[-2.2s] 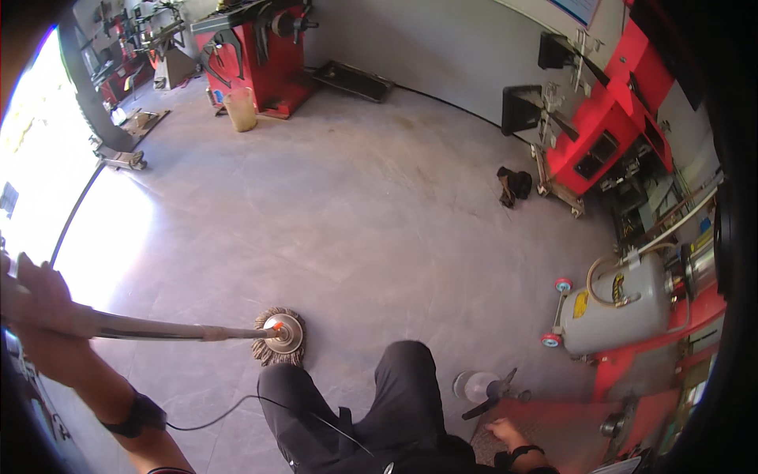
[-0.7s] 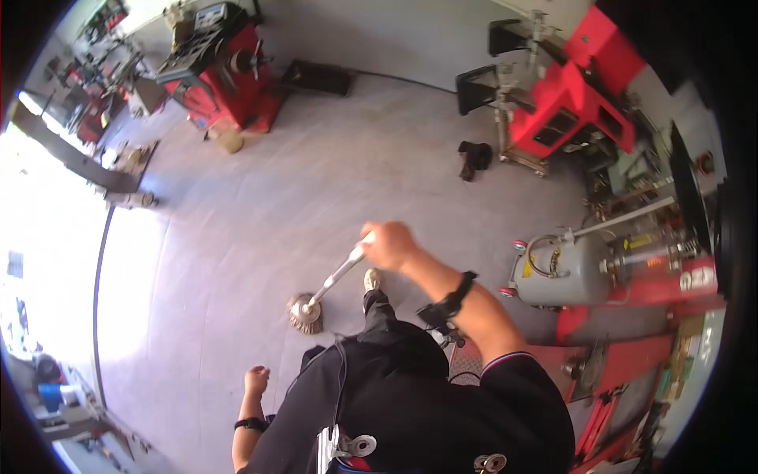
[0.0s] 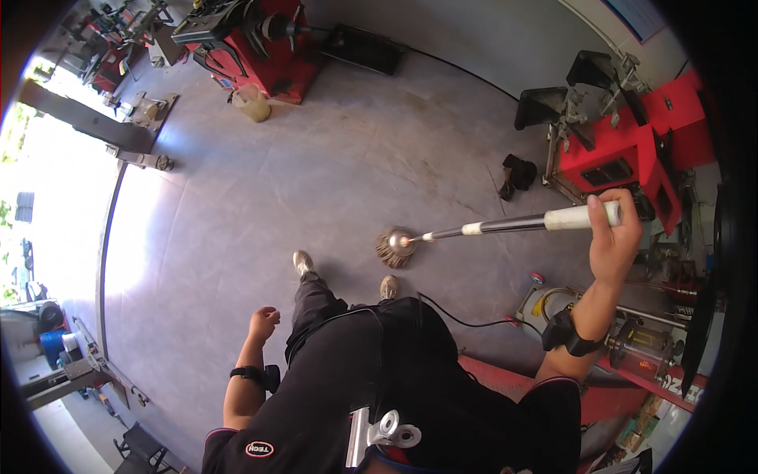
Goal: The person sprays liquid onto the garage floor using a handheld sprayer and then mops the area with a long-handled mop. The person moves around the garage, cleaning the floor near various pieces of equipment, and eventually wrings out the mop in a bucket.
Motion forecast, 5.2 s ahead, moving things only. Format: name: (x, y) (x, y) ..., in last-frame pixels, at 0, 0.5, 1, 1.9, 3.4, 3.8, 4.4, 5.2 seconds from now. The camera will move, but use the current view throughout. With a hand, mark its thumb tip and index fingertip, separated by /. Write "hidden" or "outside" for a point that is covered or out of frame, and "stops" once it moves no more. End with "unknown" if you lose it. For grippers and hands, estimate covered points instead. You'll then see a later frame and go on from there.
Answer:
long-handled spin mop: (480, 228) (435, 186) (462, 167) (437, 234) hidden hidden (432, 179) (388, 236)
dirty black rectangular drip tray: (362, 49) (362, 49) (362, 49) (362, 49) (364, 50) (367, 49) (366, 48) (459, 77)
left hand: (277, 313)/(276, 311) (248, 217)/(246, 218) (293, 106)/(292, 108) (344, 68)/(345, 69) (334, 59)/(334, 62) (337, 56)/(337, 59) (338, 55)/(337, 57) (398, 62)/(400, 63)
right hand: (595, 197)/(603, 203) (560, 170)/(568, 180) (582, 179)/(593, 191) (649, 193)/(651, 208) unknown

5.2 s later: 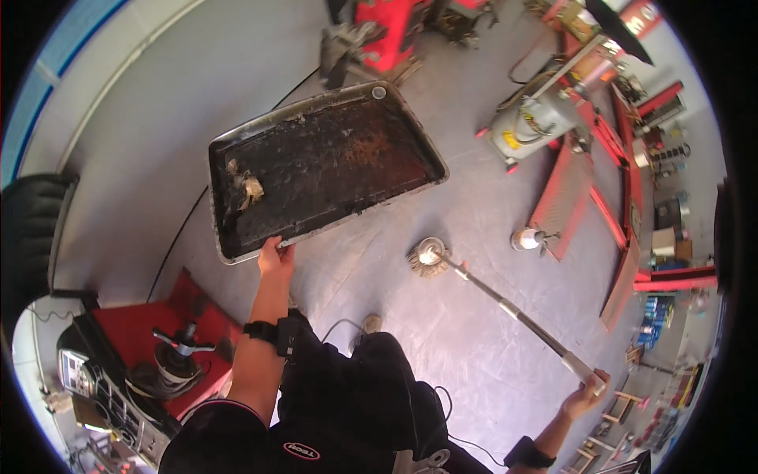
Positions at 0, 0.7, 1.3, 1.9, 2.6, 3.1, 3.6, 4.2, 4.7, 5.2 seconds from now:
long-handled spin mop: (507, 306) (558, 280) (599, 243) (608, 223) (605, 212) (584, 230) (591, 280) (580, 275) (492, 272) (433, 303)
dirty black rectangular drip tray: (323, 166) (563, 79) (646, 32) (626, 23) (619, 18) stops
left hand: (279, 237)/(278, 234) (487, 114)/(485, 112) (614, 9)/(614, 16) (611, 6)/(606, 8) (581, 77)/(568, 86) (437, 399)/(442, 402) (518, 350)/(507, 348) (594, 298)/(593, 289) (560, 360)/(538, 364) (566, 419)/(543, 436)
right hand: (595, 380)/(596, 375) (625, 303)/(623, 304) (625, 233)/(626, 236) (619, 214)/(619, 215) (615, 200)/(615, 200) (621, 193)/(620, 188) (607, 251)/(606, 242) (576, 265)/(568, 255) (561, 269)/(563, 272) (530, 268)/(529, 260)

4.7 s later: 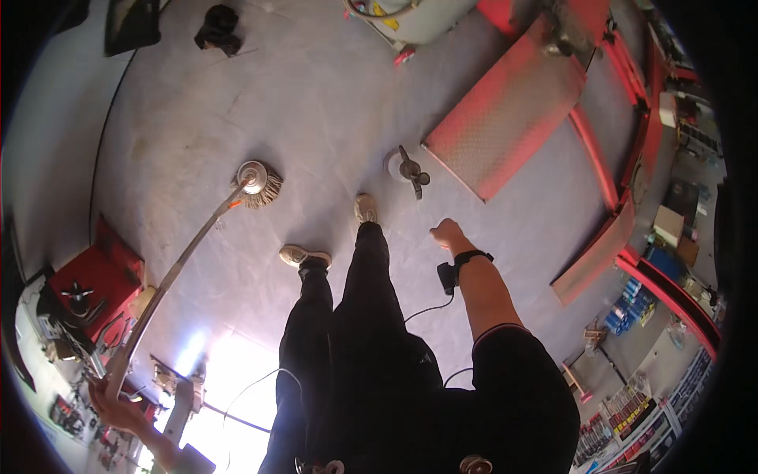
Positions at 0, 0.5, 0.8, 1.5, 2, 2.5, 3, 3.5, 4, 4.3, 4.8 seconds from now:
long-handled spin mop: (189, 249) (186, 257) (185, 264) (196, 318) (192, 340) (196, 331) (196, 327) (196, 331) stops
handheld pump sprayer: (407, 168) (405, 172) (404, 172) (310, 185) (207, 179) (211, 157) (246, 160) (239, 159) (227, 170) (219, 177) (195, 177)
left hand: (100, 393)/(93, 381) (99, 426)/(89, 418) (111, 424)/(96, 415) (192, 417)/(188, 407) (205, 413)/(200, 405) (217, 420)/(212, 412) stops
right hand: (428, 230)/(437, 234) (412, 203)/(419, 191) (407, 195)/(409, 190) (324, 183)/(344, 188) (190, 165)/(212, 169) (197, 149)/(218, 149) (234, 150)/(259, 149) (231, 150)/(251, 150) (219, 160)/(239, 158) (211, 167)/(231, 164) (189, 163)/(211, 161)

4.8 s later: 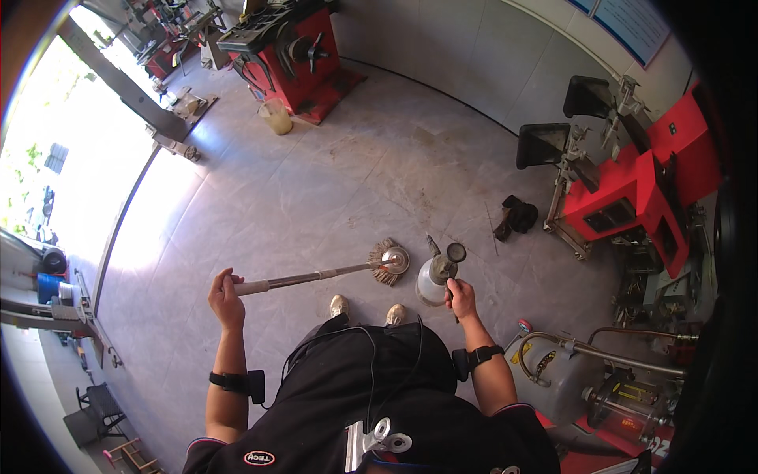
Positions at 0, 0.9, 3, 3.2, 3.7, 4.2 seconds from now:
long-handled spin mop: (323, 275) (326, 270) (331, 245) (317, 258) (317, 251) (357, 245)
handheld pump sprayer: (437, 276) (443, 281) (442, 346) stops
left hand: (226, 277)/(232, 270) (227, 270)/(233, 263) (212, 208)/(215, 204) (237, 249)/(234, 230) (227, 263)/(219, 238) (234, 343)/(236, 348)
right hand: (451, 280)/(448, 293) (457, 282)/(453, 295) (391, 334)/(394, 336) (333, 289)/(344, 270) (325, 230)/(328, 227) (407, 205)/(411, 209)

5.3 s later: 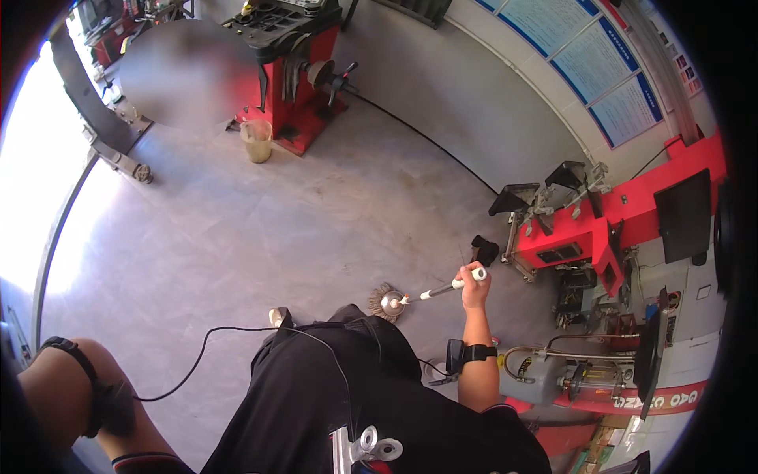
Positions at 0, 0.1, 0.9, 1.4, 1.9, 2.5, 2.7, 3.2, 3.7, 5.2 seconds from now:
long-handled spin mop: (426, 295) (427, 294) (424, 224) (419, 147) (351, 92) (339, 131) (330, 137) (336, 126) (329, 130) (325, 138)
left hand: outside/(170, 453) (129, 414)/(129, 382) (192, 57)/(239, 23) unknown
right hand: (467, 270)/(466, 275) (461, 269)/(461, 275) (452, 182)/(454, 191) (523, 121)/(520, 131) (464, 64)/(466, 82) (377, 160)/(382, 159) (354, 160)/(361, 158) (349, 135)/(358, 148) (320, 158)/(330, 164) (310, 169)/(325, 166)

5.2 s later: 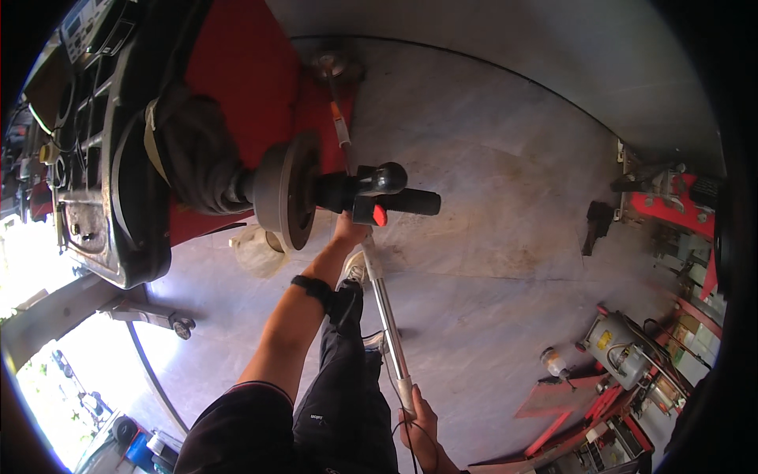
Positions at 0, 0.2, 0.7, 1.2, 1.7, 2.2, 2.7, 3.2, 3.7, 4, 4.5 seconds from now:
long-handled spin mop: (367, 249) (360, 254) (379, 285) (392, 262) (408, 285) (388, 244) (412, 295) (398, 253) (383, 317) (381, 318) (392, 242)
left hand: (367, 218)/(367, 211) (361, 224)/(354, 209) (387, 282)/(371, 259) (391, 242)/(381, 223) (413, 273)/(395, 245) (390, 205)/(388, 205) (411, 267)/(397, 247) (391, 205)/(387, 198) (385, 296)/(378, 282) (380, 294)/(369, 274) (365, 180)/(378, 174)
right hand: (401, 410)/(418, 386) (399, 418)/(414, 392) (426, 468)/(430, 454) (431, 451)/(445, 426) (441, 473)/(451, 454) (430, 439)/(441, 410) outside/(460, 452) (437, 435)/(455, 402) outside/(449, 463) outside/(438, 466) (432, 415)/(447, 386)

